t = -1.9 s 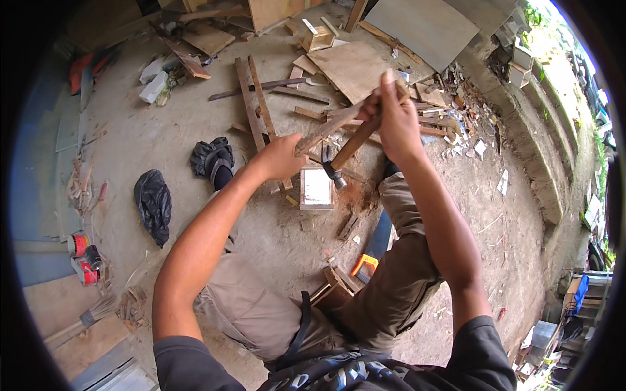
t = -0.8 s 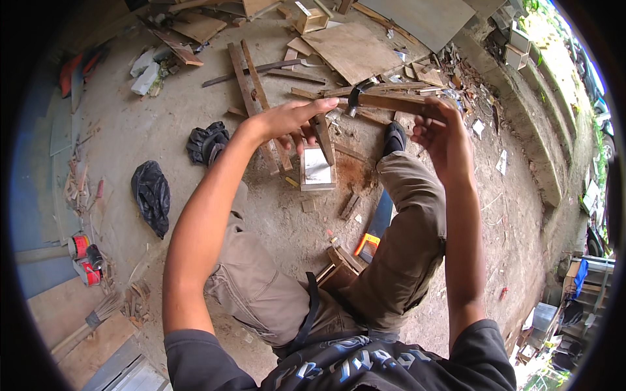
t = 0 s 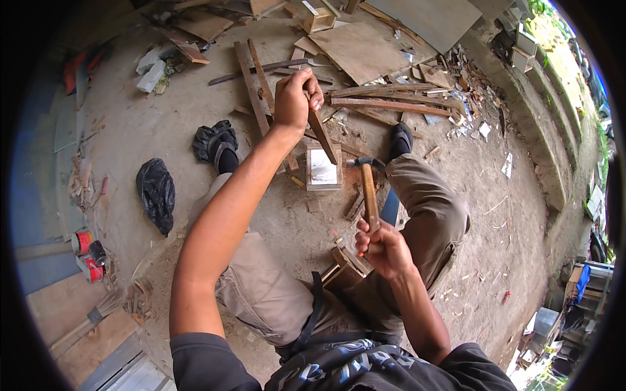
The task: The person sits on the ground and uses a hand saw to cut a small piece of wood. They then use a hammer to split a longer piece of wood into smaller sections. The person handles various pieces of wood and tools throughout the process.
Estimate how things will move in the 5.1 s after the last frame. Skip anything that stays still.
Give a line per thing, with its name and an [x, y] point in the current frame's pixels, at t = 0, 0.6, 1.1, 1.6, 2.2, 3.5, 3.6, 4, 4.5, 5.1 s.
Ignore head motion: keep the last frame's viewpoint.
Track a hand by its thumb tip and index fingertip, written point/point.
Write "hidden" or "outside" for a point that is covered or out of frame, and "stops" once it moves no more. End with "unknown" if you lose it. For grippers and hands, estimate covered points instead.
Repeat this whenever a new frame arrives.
claw hammer with wooden handle: [370, 195] [368, 158] [371, 153] [367, 161] [371, 165] [366, 165] [378, 150] [379, 154] [380, 155] [379, 171]
long wooden stick: [319, 127] [331, 137] [334, 140] [339, 145] hidden [327, 157] [329, 157] [329, 158] [327, 148] [314, 139]
left hand: [308, 69]/[311, 89] [332, 87]/[331, 109] [336, 92]/[342, 106] [343, 89]/[344, 108] [337, 88]/[342, 108] [318, 89]/[329, 105] [323, 92]/[331, 108] [324, 96]/[332, 109] [319, 98]/[328, 110] [297, 86]/[308, 104]
right hand: [368, 237]/[364, 214] [376, 209]/[358, 208] [378, 199]/[362, 201] [374, 205]/[359, 206] [377, 213]/[360, 213] [372, 218]/[357, 219] [379, 211]/[362, 207] [379, 216]/[363, 212] [383, 208]/[362, 208] [369, 216]/[361, 222]

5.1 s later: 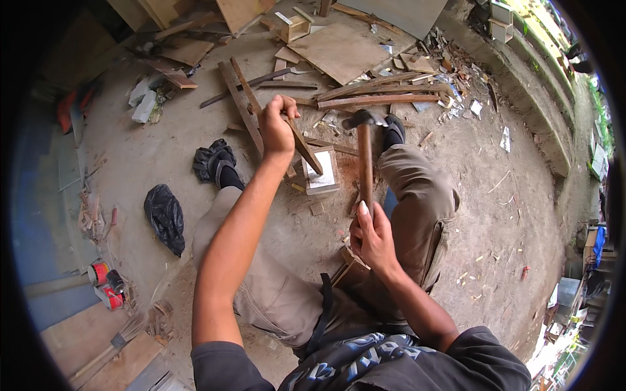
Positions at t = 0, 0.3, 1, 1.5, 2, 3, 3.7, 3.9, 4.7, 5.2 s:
claw hammer with wooden handle: [365, 163] [382, 124] [360, 159] [359, 184] [353, 186] [359, 184] [361, 179] [362, 182] [377, 153] [378, 134]
long wooden stick: [300, 143] [292, 151] [303, 165] [325, 176] [322, 190] [330, 185] [327, 186] [328, 183] stops
left hand: [276, 97]/[289, 112] [214, 88]/[232, 109] [286, 138]/[300, 148] [328, 179]/[319, 171] [318, 194]/[314, 199] [328, 194]/[326, 206] [329, 192]/[317, 207] stops
right hand: [362, 207]/[356, 215] [356, 176]/[375, 166] [325, 203]/[344, 195] [344, 206]/[355, 214] [348, 210]/[352, 220] [352, 207]/[355, 218] [352, 200]/[355, 203] [356, 201]/[357, 207] [358, 177]/[357, 191] [362, 164]/[362, 175]

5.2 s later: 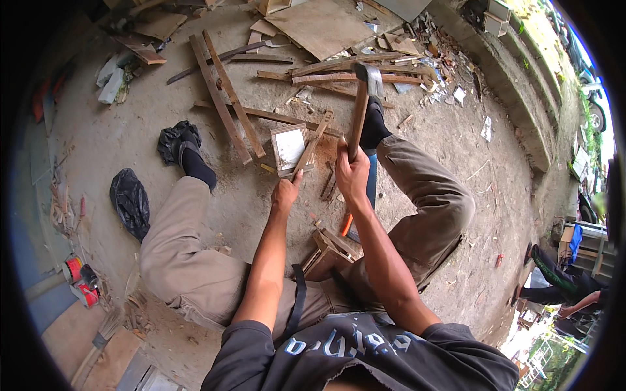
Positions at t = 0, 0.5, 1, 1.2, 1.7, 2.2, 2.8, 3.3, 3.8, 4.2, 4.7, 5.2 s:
claw hammer with wooden handle: [359, 114] [344, 131] [332, 149] [355, 110] [345, 135] [325, 162] [325, 158] [312, 155] [305, 156] [307, 145] [313, 141] [315, 142]
long wooden stick: [303, 161] [303, 163] [301, 164] [303, 163] [304, 165] [312, 167] [297, 163] [290, 148] stops
left hand: [302, 171]/[290, 187] [303, 171]/[290, 187] [304, 171]/[292, 187] [304, 171]/[292, 187] [305, 172]/[292, 188] [311, 176]/[297, 191] [297, 171]/[290, 189] [289, 169]/[294, 191] [288, 165]/[285, 184] stops
right hand: [339, 147]/[339, 158] [325, 162]/[325, 174] [323, 176]/[326, 191] [330, 140]/[332, 160] [327, 163]/[329, 179] [322, 186]/[325, 195] [319, 182]/[324, 194] [313, 176]/[316, 189] [318, 166]/[330, 171] [321, 157]/[332, 166] [323, 155]/[328, 173] [323, 157]/[326, 175]

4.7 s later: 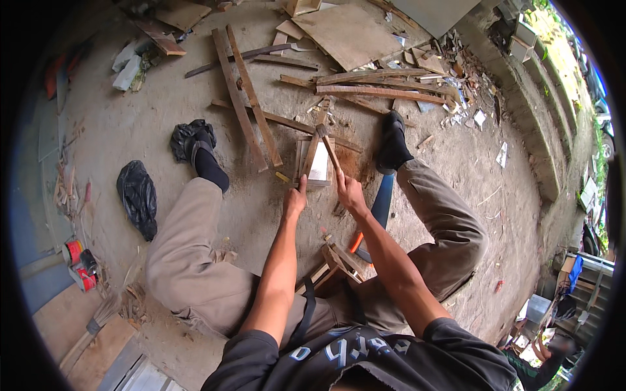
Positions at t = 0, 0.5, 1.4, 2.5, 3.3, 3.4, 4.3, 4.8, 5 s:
claw hammer with wooden handle: [332, 154] [334, 155] [344, 71] [337, 106] [316, 98] [316, 104] [313, 119] [324, 126] [341, 125]
long wooden stick: [309, 158] [308, 159] [290, 82] [229, 70] [190, 3] outside [267, 11] [321, 19] [253, 3]
left hand: [306, 175]/[300, 190] [305, 173]/[300, 190] [288, 145]/[289, 169] [166, 130]/[159, 129] [225, 73]/[225, 76] [231, 83]/[230, 88] [252, 104]/[250, 102] [274, 118]/[274, 116] [272, 92]/[281, 89]
right hand: [341, 170]/[343, 188] [340, 172]/[341, 190] [336, 114]/[344, 115] [355, 173]/[358, 165] [333, 163]/[339, 161] [328, 164]/[335, 160] [314, 169]/[334, 177] [322, 156]/[337, 167] [330, 144]/[335, 150]

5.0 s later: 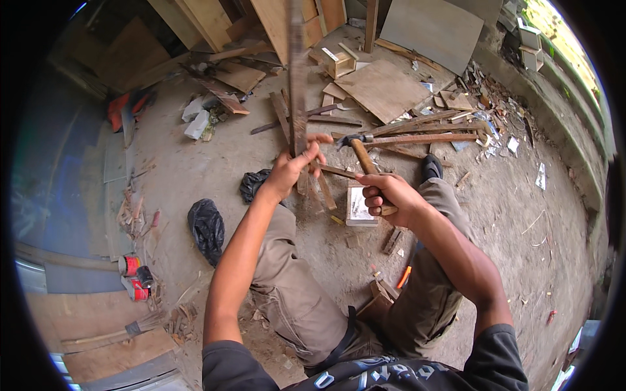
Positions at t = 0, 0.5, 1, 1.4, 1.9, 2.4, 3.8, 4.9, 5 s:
claw hammer with wooden handle: [367, 164] [370, 143] [385, 156] [364, 169] [383, 157] [390, 158] [457, 151] [374, 181] [362, 213]
long wooden stick: [296, 83] [258, 124] [251, 130] [257, 136] [268, 146] [265, 169] [331, 147] [283, 201] [279, 204]
left hand: [317, 144]/[324, 142] [295, 133]/[321, 135] [333, 168]/[334, 155] [327, 170]/[325, 153] [336, 162]/[339, 152] [342, 180]/[347, 159] [235, 170]/[246, 118] [212, 157]/[234, 164] [210, 160]/[230, 168]
right hand: [360, 178]/[364, 183] [352, 167]/[358, 175] [365, 166]/[365, 176] [351, 180]/[350, 194] [365, 170]/[364, 173] [371, 170]/[374, 171] [456, 145]/[449, 138] [386, 198]/[388, 195] [381, 220]/[383, 213]

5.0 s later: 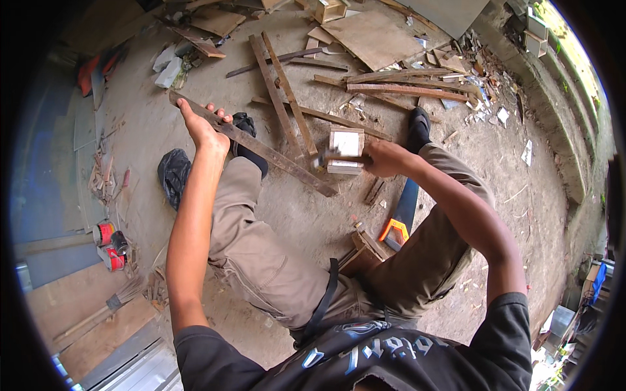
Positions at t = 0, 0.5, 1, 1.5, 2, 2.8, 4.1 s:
claw hammer with wooden handle: [347, 158] [324, 185] [329, 179] stops
long wooden stick: [256, 147] [246, 162] [329, 157] [359, 212] [361, 178] [321, 147] [325, 158]
hand saw with orange handle: [403, 210] [403, 210] [403, 210] [401, 207] [400, 201] [409, 176] [392, 180]
left hand: [179, 101]/[201, 109] [198, 99]/[215, 112] [360, 85]/[356, 104] [385, 186]/[377, 193] [381, 171]/[372, 161] [364, 157]/[360, 147] [367, 155]/[362, 147]
right hand: [367, 167]/[368, 160] [342, 191]/[342, 176] [380, 196]/[386, 190] [375, 233]/[377, 234] [373, 227]/[380, 230] [403, 208]/[397, 210] [383, 213]/[391, 217]

